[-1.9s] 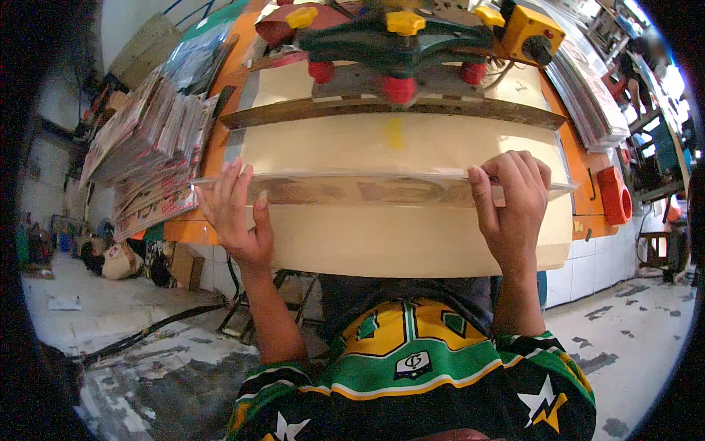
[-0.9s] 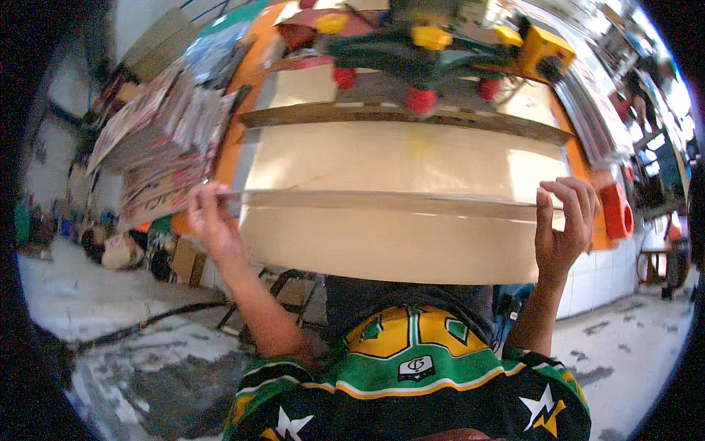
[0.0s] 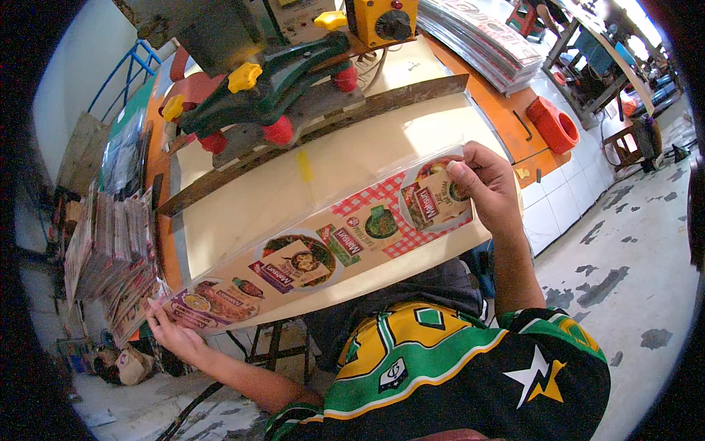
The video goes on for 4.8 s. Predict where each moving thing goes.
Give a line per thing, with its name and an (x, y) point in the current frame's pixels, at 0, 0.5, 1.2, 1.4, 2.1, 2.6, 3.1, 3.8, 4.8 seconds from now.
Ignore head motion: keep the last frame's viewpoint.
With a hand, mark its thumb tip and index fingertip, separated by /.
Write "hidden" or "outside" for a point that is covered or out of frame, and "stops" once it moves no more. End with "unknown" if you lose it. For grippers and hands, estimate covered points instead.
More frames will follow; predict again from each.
long printed card in clear plastic sleeve: (312, 256) (334, 221) (368, 181) (375, 174) (350, 187) (362, 172) (362, 176) (376, 170) (391, 167)
left hand: (150, 306)/(155, 304) (160, 290)/(162, 285) (192, 246)/(197, 247) (200, 246)/(205, 239) (210, 256)/(210, 234) (214, 253)/(211, 236) (218, 247)/(215, 228) (222, 230)/(220, 211) (233, 233)/(229, 213)
right hand: (453, 166)/(444, 165) (497, 127)/(489, 121) (324, 199)/(307, 174) (302, 191)/(304, 175) (208, 232)/(193, 222) (203, 239)/(197, 232) (203, 235)/(198, 223) (204, 205)/(201, 198) (218, 222)/(209, 206)

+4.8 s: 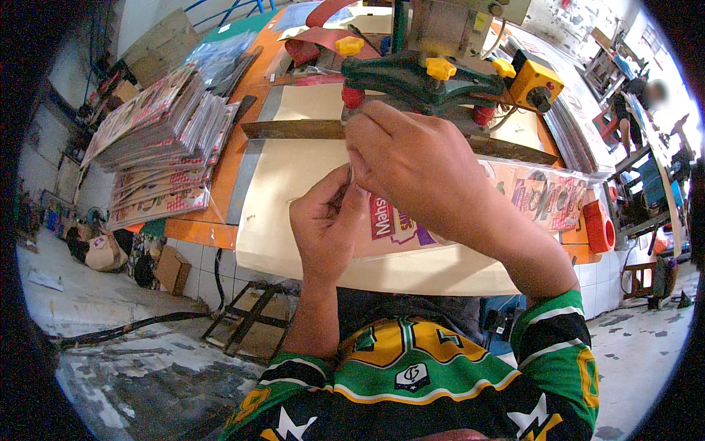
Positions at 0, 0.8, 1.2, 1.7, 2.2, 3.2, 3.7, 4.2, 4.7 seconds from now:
long printed card in clear plastic sleeve: (524, 196) (534, 201) (537, 198) (556, 199) (550, 202) (559, 208) (526, 201) (529, 206) (445, 225)
thin clear plastic trim strip: hidden hidden hidden hidden hidden hidden (371, 174) (363, 180) (520, 152)
left hand: (360, 181)/(358, 162) (368, 189)/(372, 177) (373, 194)/(374, 176) (374, 193)/(377, 177) (374, 195)/(376, 181) (376, 199)/(381, 196) (344, 196)/(346, 187) (336, 203)/(338, 198) (241, 229)/(243, 221)
right hand: (364, 162)/(366, 144) (380, 147)/(384, 139) (392, 166)/(394, 153) (407, 165)/(408, 158) (400, 175)/(406, 167) (414, 150)/(418, 141) (390, 189)/(404, 175) (377, 185)/(391, 174) (542, 129)/(550, 137)

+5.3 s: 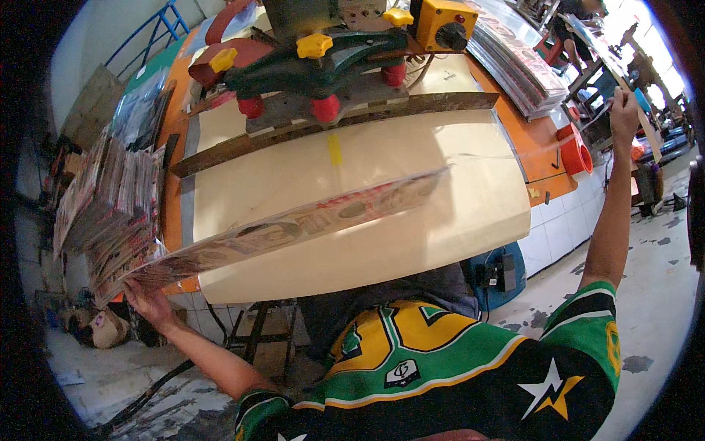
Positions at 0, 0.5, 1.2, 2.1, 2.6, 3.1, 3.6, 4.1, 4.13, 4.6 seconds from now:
long printed card in clear plastic sleeve: (270, 234) (241, 236) (260, 262) (263, 248) (219, 236) (225, 224) (255, 226) (266, 224) (268, 224) (322, 232)
thin clear plastic trim strip: (518, 153) (487, 146) (456, 188) (465, 165) (498, 148) hidden hidden hidden hidden hidden
left hand: (132, 284)/(128, 270) (128, 285)/(127, 271) (128, 275)/(132, 263) (129, 268)/(134, 261) (119, 281)/(123, 273) (120, 281)/(124, 272) (137, 264)/(142, 256) (136, 257)/(140, 250) (136, 257)/(140, 250) (167, 249)/(173, 242)
right hand: (617, 90)/(618, 96) (615, 100)/(614, 106) (489, 194)/(464, 170) (494, 163)/(496, 165) (528, 138)/(526, 141) (491, 238)/(459, 190) (430, 157)/(416, 153) (450, 163)/(441, 153) (451, 164)/(442, 148) (489, 171)/(481, 137)

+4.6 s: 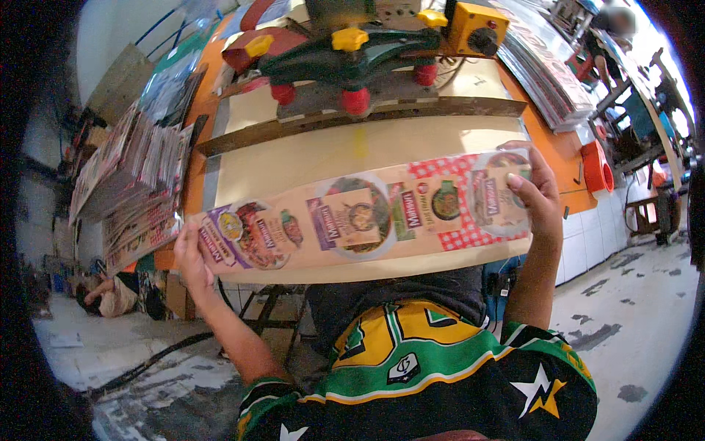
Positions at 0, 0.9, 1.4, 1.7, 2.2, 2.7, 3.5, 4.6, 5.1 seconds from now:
long printed card in clear plastic sleeve: (347, 220) (421, 200) (407, 190) (327, 185) (106, 223) (92, 162) (105, 159) stops
red-orange tape dispenser: (596, 168) (596, 168) (596, 168) (596, 168) (596, 168) (596, 168) (596, 168) (589, 165) (574, 167)
left hand: (189, 224)/(196, 218) (211, 208)/(220, 195) (165, 247)/(183, 200) (257, 308)/(250, 229) (125, 264)/(115, 248) (74, 185)/(79, 186) (86, 192)/(95, 199) (222, 232)/(236, 237) (240, 230)/(250, 236)
right hand: (512, 178)/(507, 144) (550, 168)/(546, 148) (538, 167)/(524, 160) (496, 165)/(478, 156) (423, 208)/(417, 208) (424, 210)/(420, 209) (424, 210)/(422, 208) (586, 174)/(597, 175) (576, 174)/(584, 183)

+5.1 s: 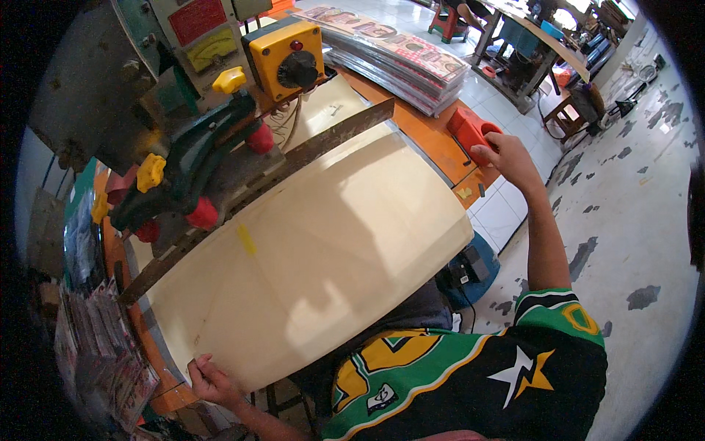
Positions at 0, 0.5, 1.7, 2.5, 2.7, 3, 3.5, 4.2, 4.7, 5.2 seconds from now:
long printed card in clear plastic sleeve: (388, 39) (388, 39) (388, 39) (388, 39) (388, 39) (388, 39) (392, 34) (389, 26) (410, 17) (538, 58)
left hand: (195, 360)/(208, 359) (200, 352)/(212, 354) (201, 347)/(213, 349) stops
right hand: (478, 144)/(491, 147) (446, 60)/(465, 58) (459, 52)/(465, 62) (460, 60)/(467, 66) (455, 59)/(467, 64) (451, 59)/(466, 72) (454, 56)/(462, 61) (459, 33)/(456, 41) (484, 39)/(477, 35) (605, 134)/(597, 125)

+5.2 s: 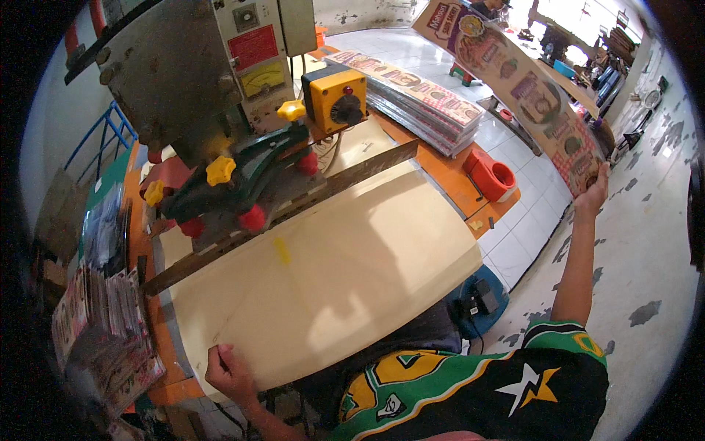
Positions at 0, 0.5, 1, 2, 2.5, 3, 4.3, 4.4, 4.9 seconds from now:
long printed card in clear plastic sleeve: (534, 101) (512, 217) (420, 266) (321, 310) (322, 308) (307, 284) (307, 290) (315, 298) (345, 325)
left hand: (219, 345)/(228, 349) (257, 349)/(260, 332) (218, 369)/(218, 348) (160, 355)/(165, 349) (163, 350)/(171, 351) (151, 357)/(160, 352) (170, 355)/(173, 352) (170, 357)/(172, 354) (176, 368)/(178, 365)
right hand: (606, 165)/(599, 157) (598, 199)/(586, 200) (532, 168)/(521, 177) (432, 209)/(412, 213) (429, 211)/(414, 215) (424, 215)/(408, 215) (421, 219)/(411, 215) (426, 212)/(417, 210) (449, 221)/(444, 231)

